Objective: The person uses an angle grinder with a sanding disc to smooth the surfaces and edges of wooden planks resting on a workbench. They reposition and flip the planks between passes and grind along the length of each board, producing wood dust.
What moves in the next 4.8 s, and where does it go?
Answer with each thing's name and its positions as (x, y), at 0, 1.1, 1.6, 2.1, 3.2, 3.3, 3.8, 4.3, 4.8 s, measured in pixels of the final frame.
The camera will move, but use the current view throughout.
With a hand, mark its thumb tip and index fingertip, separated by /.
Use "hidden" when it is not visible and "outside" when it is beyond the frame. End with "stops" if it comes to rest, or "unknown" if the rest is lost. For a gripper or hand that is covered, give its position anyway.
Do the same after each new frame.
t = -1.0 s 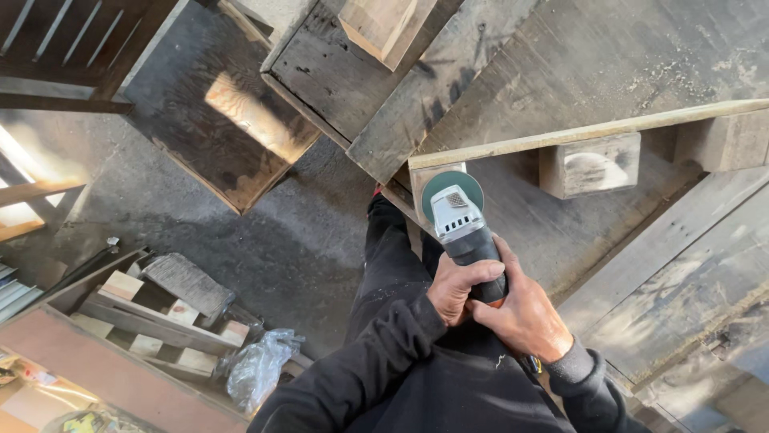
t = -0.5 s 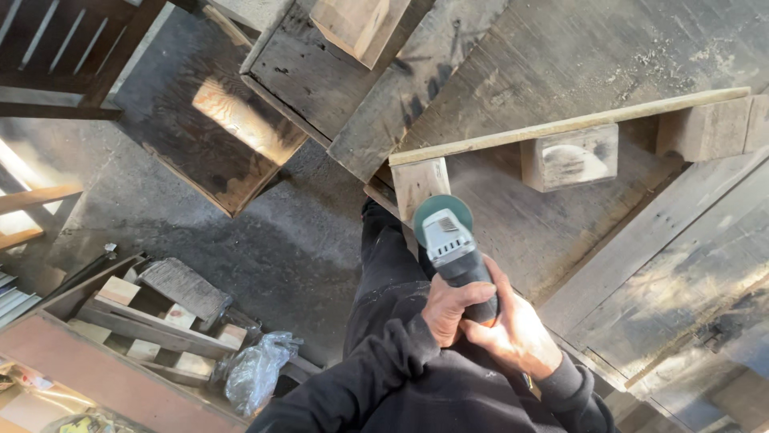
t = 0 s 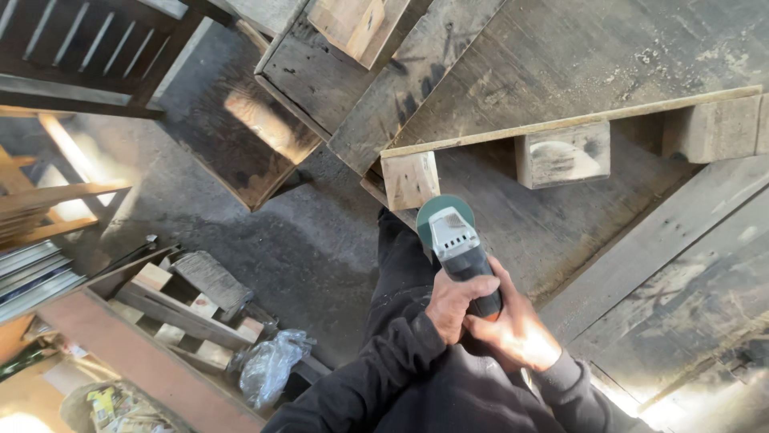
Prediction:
angle grinder with green sanding disc: (461, 255) (621, 247) (561, 243) (618, 243) (619, 214) (616, 221) (583, 199) (602, 227) (572, 187)
left hand: (492, 282)/(487, 263) (647, 279)/(647, 268) (592, 275)/(586, 258) (653, 274)/(644, 263) (662, 244)/(651, 238) (657, 242)/(647, 231) (626, 223)/(618, 213) (642, 250)/(636, 242) (613, 202)/(609, 203)
right hand: (468, 318)/(485, 252) (592, 301)/(645, 257) (554, 307)/(588, 246) (601, 299)/(638, 247) (597, 279)/(626, 240) (596, 279)/(630, 237) (577, 270)/(596, 218) (586, 290)/(623, 239) (577, 262)/(588, 204)

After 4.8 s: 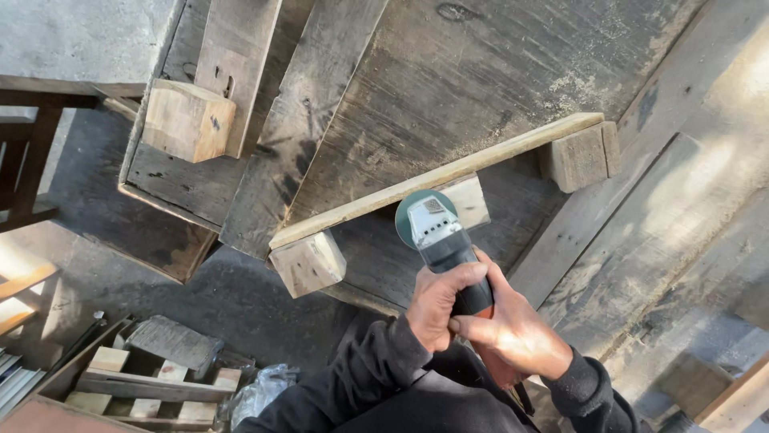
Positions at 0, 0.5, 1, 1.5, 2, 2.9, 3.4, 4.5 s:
angle grinder with green sanding disc: (446, 247) (473, 229) (454, 285) (464, 265) (479, 260) (453, 290) (461, 290) (455, 288)
left hand: (475, 268)/(478, 261) (506, 254)/(504, 245) (480, 311)/(480, 293) (492, 290)/(494, 280) (506, 294)/(504, 285) (475, 315)/(477, 300) (483, 320)/(480, 299) (460, 318)/(454, 293)
right hand: (458, 325)/(472, 249) (479, 305)/(499, 237) (454, 348)/(476, 278) (461, 334)/(482, 263) (472, 332)/(493, 269) (451, 352)/(474, 283) (446, 338)/(476, 282) (426, 324)/(444, 286)

